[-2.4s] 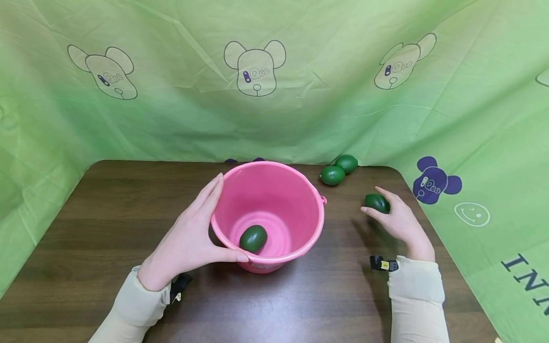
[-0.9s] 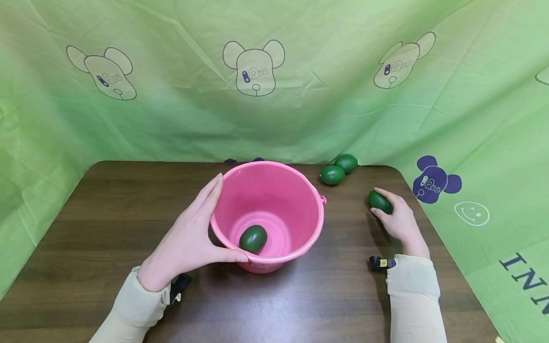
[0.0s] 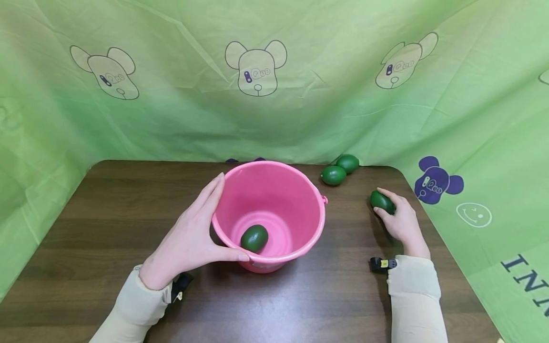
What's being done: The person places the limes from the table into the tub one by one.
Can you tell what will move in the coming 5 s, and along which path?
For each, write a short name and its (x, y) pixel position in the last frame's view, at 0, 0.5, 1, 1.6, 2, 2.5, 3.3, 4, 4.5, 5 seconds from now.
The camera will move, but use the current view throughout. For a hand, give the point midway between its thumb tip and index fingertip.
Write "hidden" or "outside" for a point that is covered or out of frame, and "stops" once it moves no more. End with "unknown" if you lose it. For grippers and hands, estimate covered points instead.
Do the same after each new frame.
green lime: (383, 202) (382, 202) (383, 201) (381, 194) (381, 191) (381, 188) (380, 185) (382, 181) stops
right hand: (392, 197) (393, 197) (392, 195) (391, 190) (390, 186) (389, 184) (389, 182) (395, 177) stops

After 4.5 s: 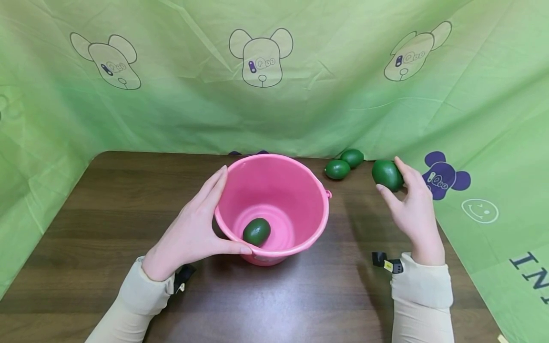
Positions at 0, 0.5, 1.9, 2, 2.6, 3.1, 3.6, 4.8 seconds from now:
green lime: (388, 175) (389, 174) (388, 170) (388, 170) (378, 170) (376, 167) (372, 166) (358, 170)
right hand: (401, 172) (402, 170) (402, 170) (401, 170) (391, 171) (390, 168) (386, 168) (371, 172)

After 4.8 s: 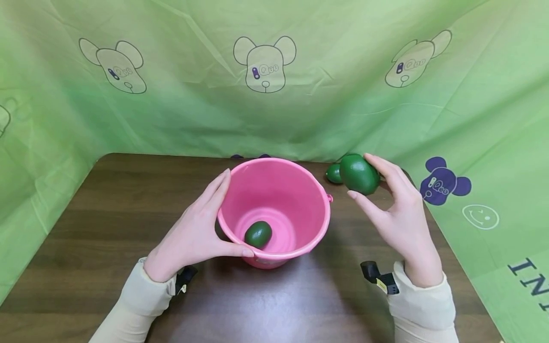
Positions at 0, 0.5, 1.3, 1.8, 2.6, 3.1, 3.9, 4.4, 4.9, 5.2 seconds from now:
green lime: (359, 174) (353, 177) (340, 181) (327, 186) (313, 193) (301, 209) (282, 217) stops
right hand: (372, 177) (366, 181) (352, 186) (340, 190) (325, 198) (321, 202) (323, 198) (328, 195) (336, 189) (340, 187)

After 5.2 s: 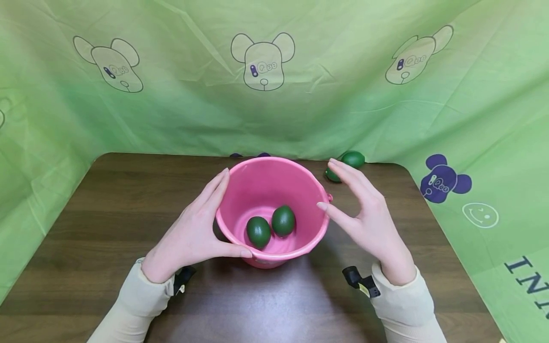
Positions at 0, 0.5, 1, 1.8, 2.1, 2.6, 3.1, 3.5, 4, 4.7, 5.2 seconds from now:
right hand: (339, 187) (344, 181) (348, 176) (352, 172) (353, 171) (353, 168) (353, 164) (354, 162) (353, 158) stops

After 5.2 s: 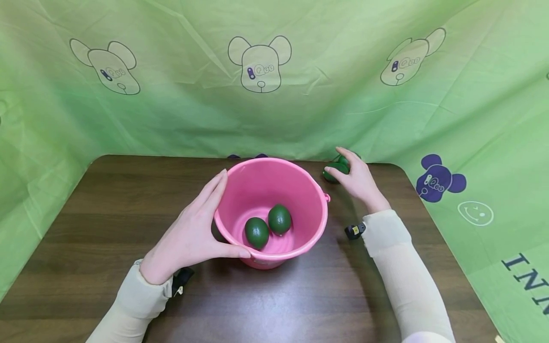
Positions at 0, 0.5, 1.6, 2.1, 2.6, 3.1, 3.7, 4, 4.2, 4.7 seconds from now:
right hand: (346, 157) (344, 161) (344, 168) (344, 170) (344, 169) (342, 167) stops

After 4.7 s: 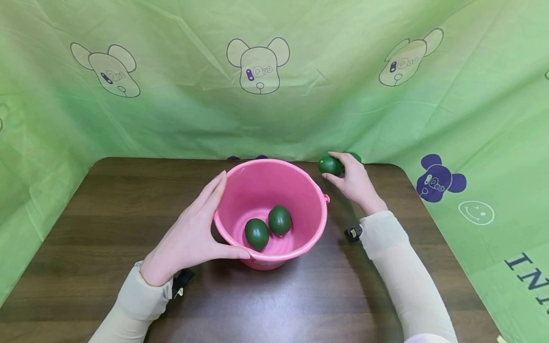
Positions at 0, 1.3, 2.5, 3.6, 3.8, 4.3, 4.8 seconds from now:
green lime: (331, 166) (329, 164) (328, 160) (325, 155) stops

